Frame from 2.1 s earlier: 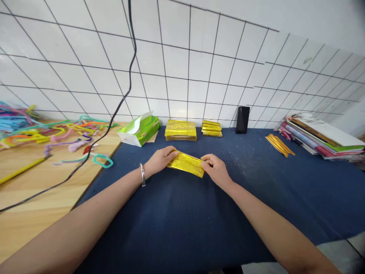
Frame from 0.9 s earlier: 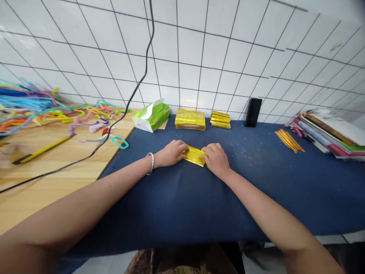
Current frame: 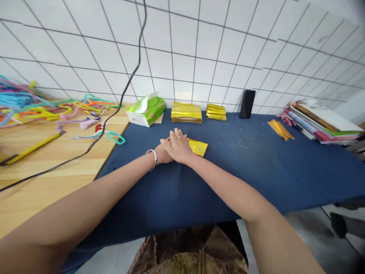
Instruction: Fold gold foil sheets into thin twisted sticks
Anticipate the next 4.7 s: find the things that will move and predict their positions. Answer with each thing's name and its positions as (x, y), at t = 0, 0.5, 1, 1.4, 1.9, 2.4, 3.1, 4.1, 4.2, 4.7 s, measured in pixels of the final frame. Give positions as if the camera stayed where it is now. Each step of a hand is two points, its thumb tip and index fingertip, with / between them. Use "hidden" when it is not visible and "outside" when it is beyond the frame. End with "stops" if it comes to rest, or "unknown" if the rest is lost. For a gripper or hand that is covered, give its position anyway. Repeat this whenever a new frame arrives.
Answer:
gold foil sheet with tan paper backing: (193, 147) (188, 147) (184, 146) (201, 146) (202, 145) (187, 146) stops
left hand: (182, 152)/(187, 143) (182, 149)/(186, 139) (185, 138)/(189, 130) (187, 148)/(192, 138) (186, 149)/(191, 138) (177, 147)/(182, 137) (176, 144)/(180, 136) (174, 147)/(175, 141) (174, 147)/(172, 143) (168, 147)/(170, 146)
right hand: (162, 141)/(172, 132) (181, 150)/(190, 139) (183, 154)/(188, 140) (177, 140)/(183, 132) (180, 146)/(187, 135) (193, 156)/(196, 144) (202, 151)/(202, 140) (203, 150)/(203, 132) (202, 150)/(202, 132) (201, 150)/(198, 141)

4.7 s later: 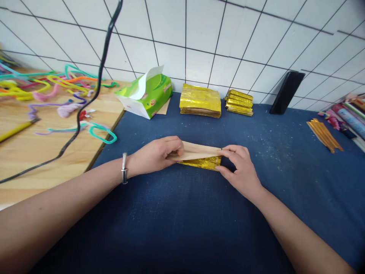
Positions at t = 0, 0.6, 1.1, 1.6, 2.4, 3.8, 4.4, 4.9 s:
gold foil sheet with tan paper backing: (197, 155) (198, 157) (199, 154) (195, 155) (193, 153) (192, 154) stops
left hand: (173, 157)/(177, 157) (180, 159)/(184, 155) (180, 158)/(184, 158) unknown
right hand: (220, 166)/(217, 153) (219, 167)/(217, 160) (225, 163)/(220, 165) (218, 177)/(213, 176) (214, 166)/(219, 173) (205, 182)/(197, 170) (204, 188)/(199, 175) (224, 180)/(223, 178)

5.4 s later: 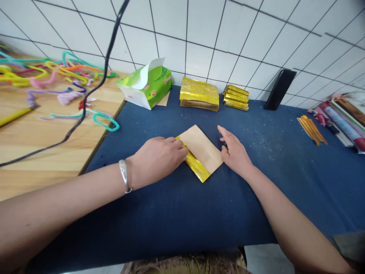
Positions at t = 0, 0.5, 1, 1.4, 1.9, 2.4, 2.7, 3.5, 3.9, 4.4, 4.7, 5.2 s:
gold foil sheet with tan paper backing: (199, 153) (197, 156) (189, 163) (188, 157) (188, 156) (190, 156) (191, 157) (191, 159) stops
left hand: (185, 157)/(180, 158) (186, 156)/(191, 144) (179, 153)/(186, 158) (176, 160)/(188, 160) (181, 157)/(184, 160) (178, 158)/(188, 159) (176, 158)/(191, 159) (185, 165)/(192, 159) (190, 171)/(193, 162) (191, 172)/(199, 162) (191, 173)/(201, 161) (188, 176)/(201, 159)
right hand: (227, 148)/(218, 127) (220, 151)/(208, 143) (208, 170)/(201, 171) (208, 157)/(205, 156) (204, 155)/(207, 156) (210, 154)/(213, 147) (211, 153)/(214, 147) (212, 153)/(210, 152) (209, 154)/(205, 149) (203, 163)/(200, 148) (203, 162)/(199, 147) (198, 187)/(197, 163)

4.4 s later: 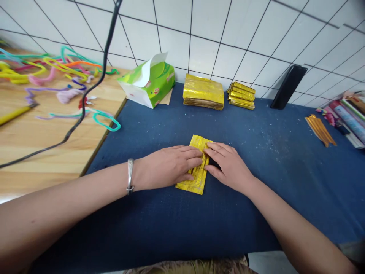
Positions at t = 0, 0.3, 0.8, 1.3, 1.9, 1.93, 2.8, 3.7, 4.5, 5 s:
gold foil sheet with tan paper backing: (195, 165) (195, 163) (195, 164) (195, 164) (195, 164) (195, 164) (194, 164) (197, 160) (196, 153) (197, 151)
left hand: (196, 176)/(204, 165) (195, 177)/(205, 163) (192, 180)/(206, 162) (191, 181)/(206, 153) unknown
right hand: (207, 166)/(205, 150) (208, 164)/(204, 149) (203, 191)/(202, 165) (208, 172)/(202, 160) unknown

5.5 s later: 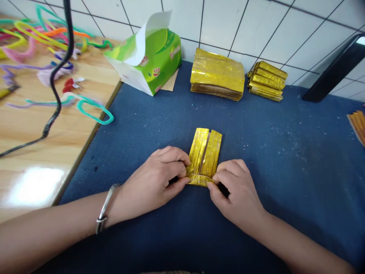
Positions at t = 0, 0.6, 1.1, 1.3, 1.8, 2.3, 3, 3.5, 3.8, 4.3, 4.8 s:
gold foil sheet with tan paper backing: (204, 158) (204, 158) (206, 162) (205, 163) (204, 161) (205, 163) (205, 160) (225, 171) (232, 175) (216, 149) (221, 164)
left hand: (186, 178)/(182, 181) (186, 179)/(189, 177) (182, 203)/(197, 195) (179, 219)/(201, 201) (180, 216)/(202, 199) (191, 212)/(204, 196) (187, 216)/(198, 193) (197, 214)/(203, 185) (208, 193)/(205, 179) (206, 128)/(217, 131) (214, 141)/(226, 145)
right hand: (212, 183)/(215, 188) (214, 182)/(218, 181) (216, 195)/(204, 188) (214, 202)/(204, 192) (220, 199)/(206, 188) (236, 201)/(221, 191) (208, 232)/(204, 192) (219, 239)/(211, 215) (264, 166)/(250, 156) (260, 166)/(252, 152) (250, 163)/(231, 144)

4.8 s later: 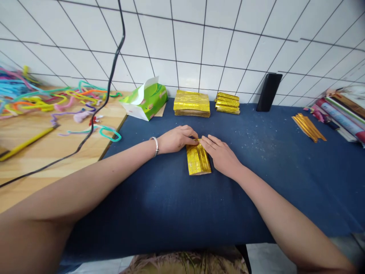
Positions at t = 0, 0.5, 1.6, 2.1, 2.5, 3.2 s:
gold foil sheet with tan paper backing: (197, 158) (197, 157) (197, 159) (197, 158) (192, 153) (193, 152)
left hand: (190, 142)/(199, 144) (180, 151)/(194, 145) (184, 155)/(193, 147) (183, 157)/(192, 145) (182, 154)/(190, 140) (182, 155)/(190, 142)
right hand: (216, 153)/(201, 142) (215, 152)/(199, 144) (211, 149)/(200, 143) (217, 155)/(202, 144) (206, 161)/(196, 148) (204, 162)/(197, 160)

